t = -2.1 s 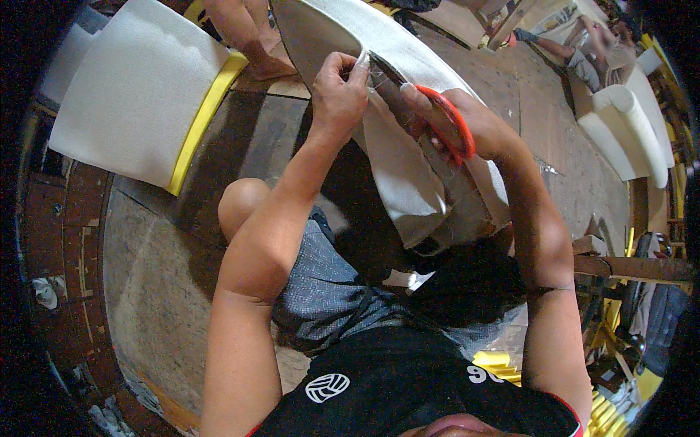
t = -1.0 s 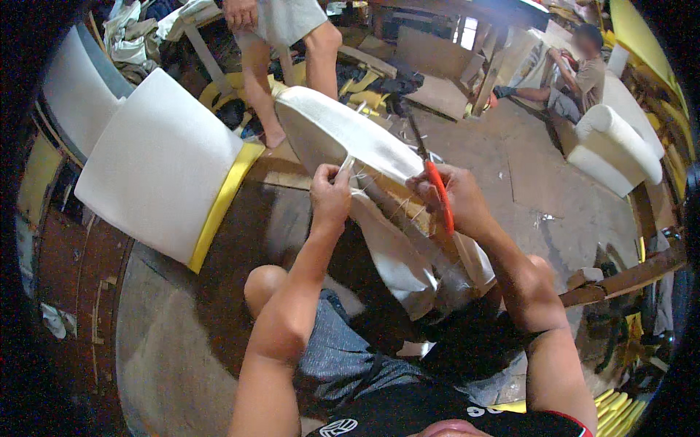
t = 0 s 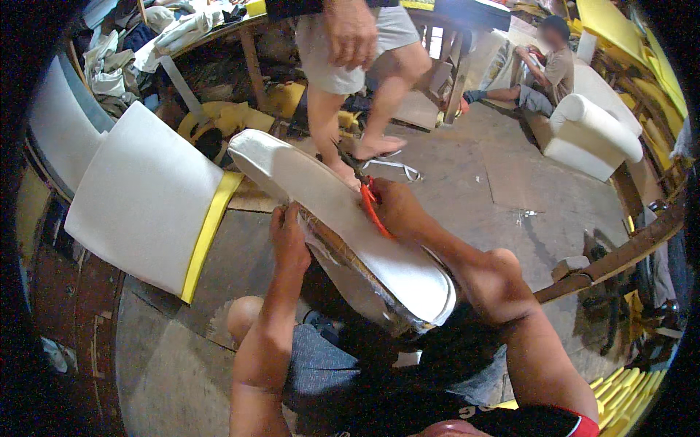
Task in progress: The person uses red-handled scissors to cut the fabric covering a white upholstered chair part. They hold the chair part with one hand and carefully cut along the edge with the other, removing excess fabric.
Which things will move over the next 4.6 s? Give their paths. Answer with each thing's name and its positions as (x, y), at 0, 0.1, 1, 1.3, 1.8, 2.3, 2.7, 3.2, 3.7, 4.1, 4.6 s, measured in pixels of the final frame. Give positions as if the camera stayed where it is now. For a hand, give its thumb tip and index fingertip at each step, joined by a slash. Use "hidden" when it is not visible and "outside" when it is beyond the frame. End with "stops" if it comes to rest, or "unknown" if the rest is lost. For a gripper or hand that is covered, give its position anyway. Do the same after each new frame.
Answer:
red-handled scissors: (365, 188) (359, 190) (369, 187) (382, 166) (359, 182) (371, 181) (390, 235) (391, 253) (387, 260) (388, 257) (392, 256)
white upholstered chair part: (339, 221) (332, 225) (321, 196) (335, 188) (334, 198) (338, 195) (334, 185) (335, 186) (334, 188) (335, 188) (344, 181)
left hand: (294, 205)/(297, 206) (290, 207)/(293, 211) (270, 216)/(274, 217) (309, 231)/(307, 229) (318, 224)/(308, 221) (327, 229)/(320, 225) (324, 231)/(320, 228) (331, 223)/(325, 221) (336, 223)/(329, 221) stops
right hand: (358, 203)/(372, 199) (356, 205)/(370, 200) (370, 201)/(382, 191) (371, 181)/(389, 175) (361, 201)/(374, 179) (376, 198)/(388, 176) (395, 252)/(410, 236) (382, 265)/(392, 282) (381, 274)/(393, 293) (380, 269)/(385, 286) (380, 275)/(378, 283)

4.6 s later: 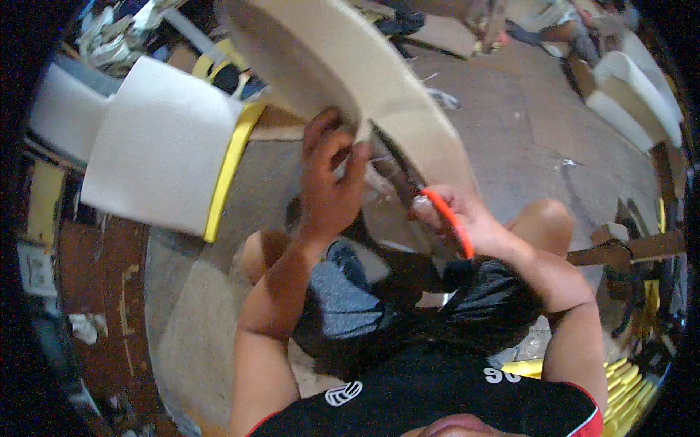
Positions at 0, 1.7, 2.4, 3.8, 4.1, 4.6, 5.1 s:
red-handled scissors: (423, 190) (420, 147) (424, 217) stops
white upholstered chair part: (366, 101) (368, 115) (362, 116) (363, 122) stops
left hand: (358, 150)/(350, 146) (362, 171)/(353, 170) (368, 164)/(357, 161) (356, 162)/(347, 160) stops
right hand: (409, 212)/(407, 221) (429, 174)/(438, 136) (414, 235)/(428, 257) (410, 240)/(426, 244) (416, 239)/(436, 238) (417, 234)/(432, 242) (413, 232)/(431, 244)

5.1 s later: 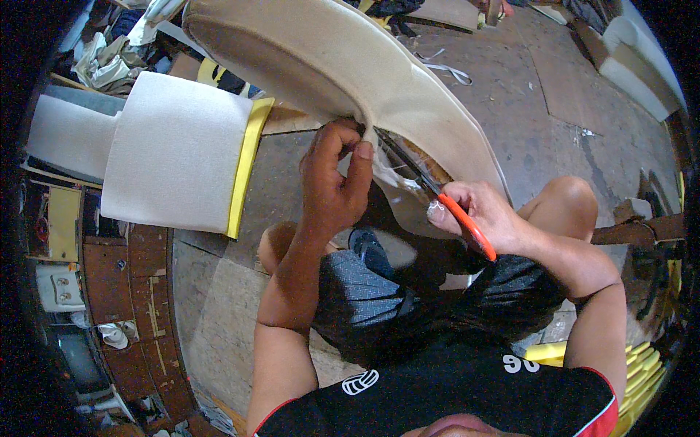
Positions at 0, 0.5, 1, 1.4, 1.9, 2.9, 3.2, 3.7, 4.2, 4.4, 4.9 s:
red-handled scissors: (437, 193) (440, 193) (451, 182) (435, 187) (435, 185) (435, 183) (431, 185) (435, 184) stops
left hand: (365, 145)/(358, 143) (367, 145)/(359, 144) (352, 139)/(344, 136) (360, 142)/(354, 139) (363, 144)/(357, 141) (346, 139)/(346, 132) (354, 144)/(357, 138) (359, 145)/(361, 140) (356, 149)/(360, 145) (350, 150)/(353, 145) (357, 152)/(359, 145)
right hand: (426, 214)/(447, 226) (428, 220)/(445, 220) (438, 202)/(451, 209) (423, 209)/(445, 219) (421, 210)/(437, 214) (425, 207)/(439, 211) (420, 210)/(437, 214) (420, 210)/(438, 208) (426, 215)/(447, 211) (431, 212)/(448, 214) (427, 209)/(454, 216)

